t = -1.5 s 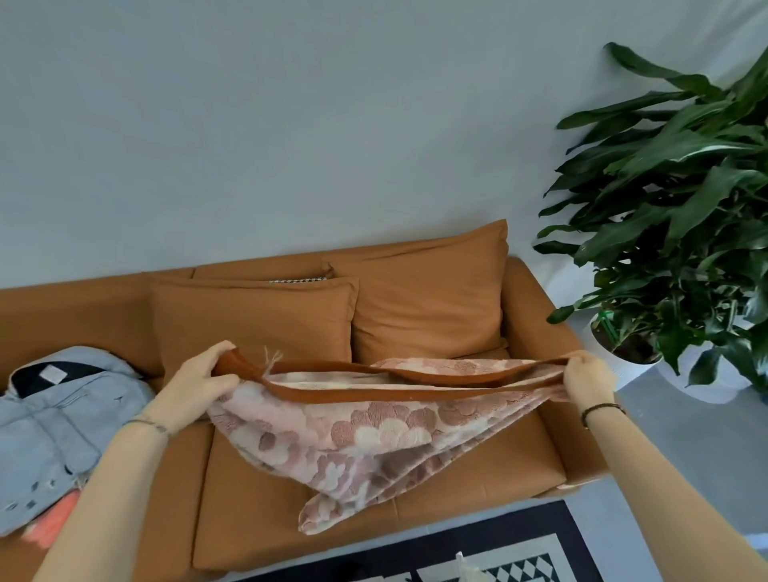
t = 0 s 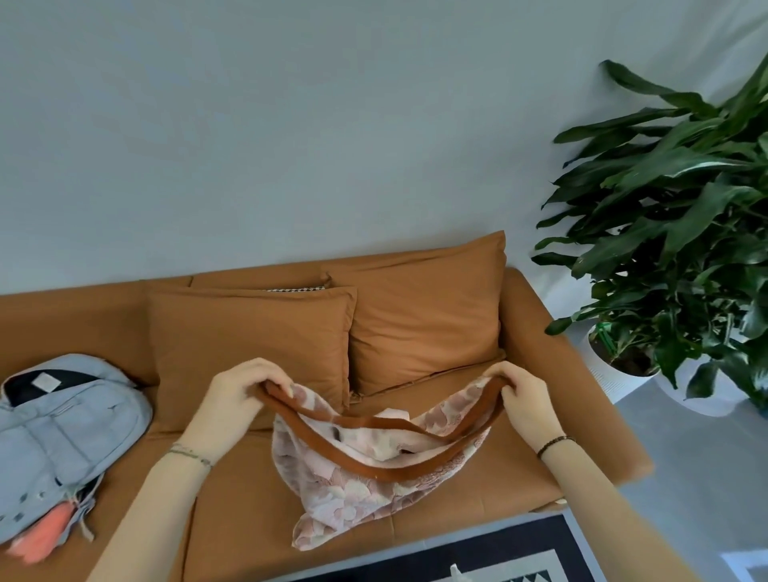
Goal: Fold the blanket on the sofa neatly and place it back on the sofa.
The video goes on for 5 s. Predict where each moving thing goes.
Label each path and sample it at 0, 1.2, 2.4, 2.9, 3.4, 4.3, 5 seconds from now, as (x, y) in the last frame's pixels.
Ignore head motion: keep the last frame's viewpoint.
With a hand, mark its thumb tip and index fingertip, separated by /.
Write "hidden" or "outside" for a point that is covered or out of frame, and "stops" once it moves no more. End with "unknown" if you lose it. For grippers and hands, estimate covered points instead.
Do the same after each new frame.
pink floral blanket with brown trim: (374, 462) (388, 490) (353, 432) (351, 448) (353, 451) (387, 414) (396, 481)
left hand: (258, 403)/(288, 395) (379, 414)/(409, 415) (301, 342)/(315, 324) (295, 374)/(309, 353) (305, 386)/(322, 365) (259, 395)/(278, 372) (345, 440)/(358, 435)
right hand: (514, 394)/(486, 379) (406, 403)/(399, 399) (352, 432)/(361, 401) (403, 437)/(387, 430) (393, 436)/(392, 423) (464, 382)/(470, 338) (415, 447)/(386, 454)

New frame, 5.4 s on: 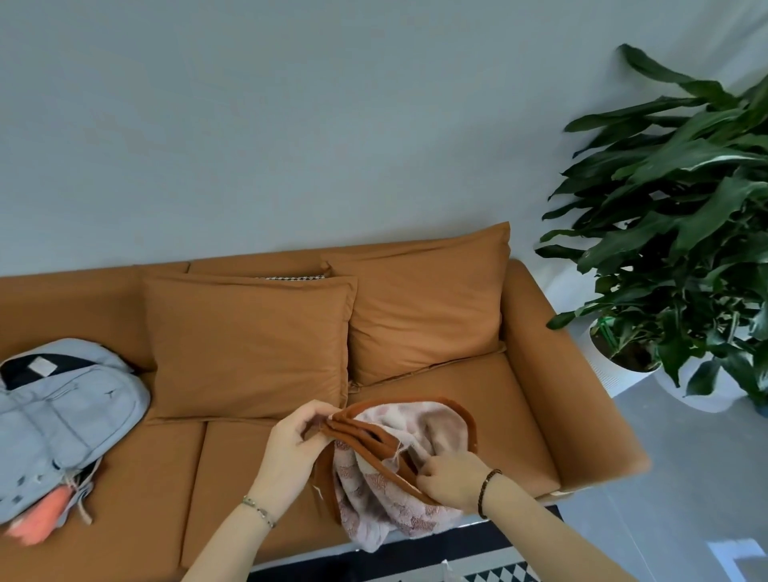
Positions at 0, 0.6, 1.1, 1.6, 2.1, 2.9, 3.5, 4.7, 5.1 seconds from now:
pink floral blanket with brown trim: (396, 472) (398, 482) (397, 485) (391, 477) (386, 475) (397, 401) (403, 333) (494, 370) (422, 389)
left hand: (333, 430)/(348, 421) (332, 455)/(348, 442) (332, 450)/(347, 438) (309, 439)/(323, 429) (291, 428)/(302, 416) (275, 272)/(275, 265) (306, 135)/(293, 117) (332, 182)/(335, 191) unknown
right hand: (418, 475)/(426, 496) (422, 514)/(431, 475) (414, 505)/(424, 489) (444, 483)/(445, 471) (499, 466)/(505, 467) (528, 294)/(528, 296) (634, 79)/(622, 130) (728, 99)/(737, 129) unknown

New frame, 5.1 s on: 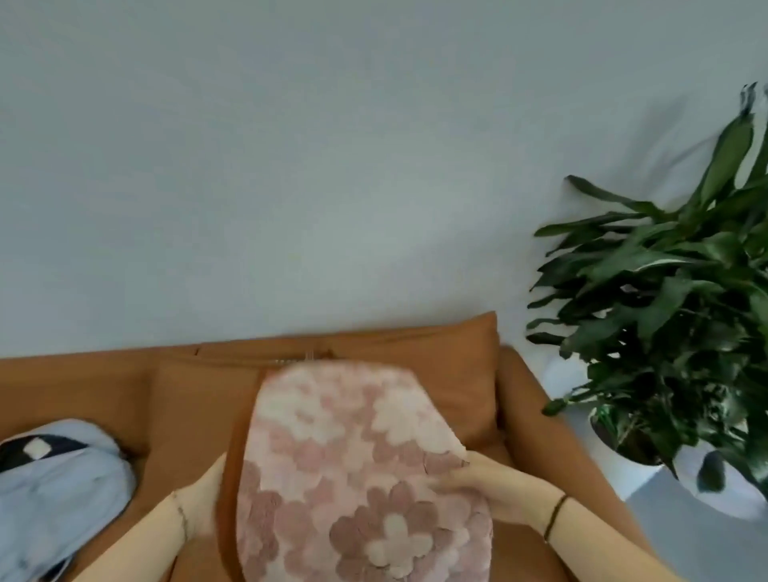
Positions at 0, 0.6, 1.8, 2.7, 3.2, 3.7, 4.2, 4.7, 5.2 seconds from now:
pink floral blanket with brown trim: (393, 451) (356, 473) (416, 411) (392, 409) (400, 409) (386, 426) (381, 437) (398, 525) (392, 501)

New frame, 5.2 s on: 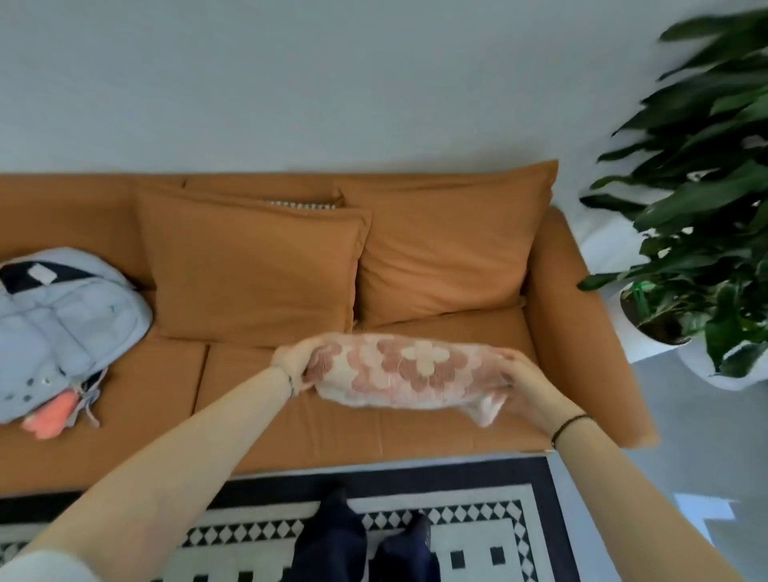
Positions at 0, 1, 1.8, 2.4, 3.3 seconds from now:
pink floral blanket with brown trim: (406, 374) (401, 395) (406, 393) (417, 389) (421, 393)
left hand: (333, 341)/(320, 346) (399, 384)/(398, 368) (374, 379)/(356, 371) (405, 399)/(403, 382) (393, 392)/(396, 374)
right hand: (487, 364)/(484, 354) (399, 386)/(400, 367) (455, 389)/(457, 386) (405, 404)/(408, 387) (438, 392)/(446, 376)

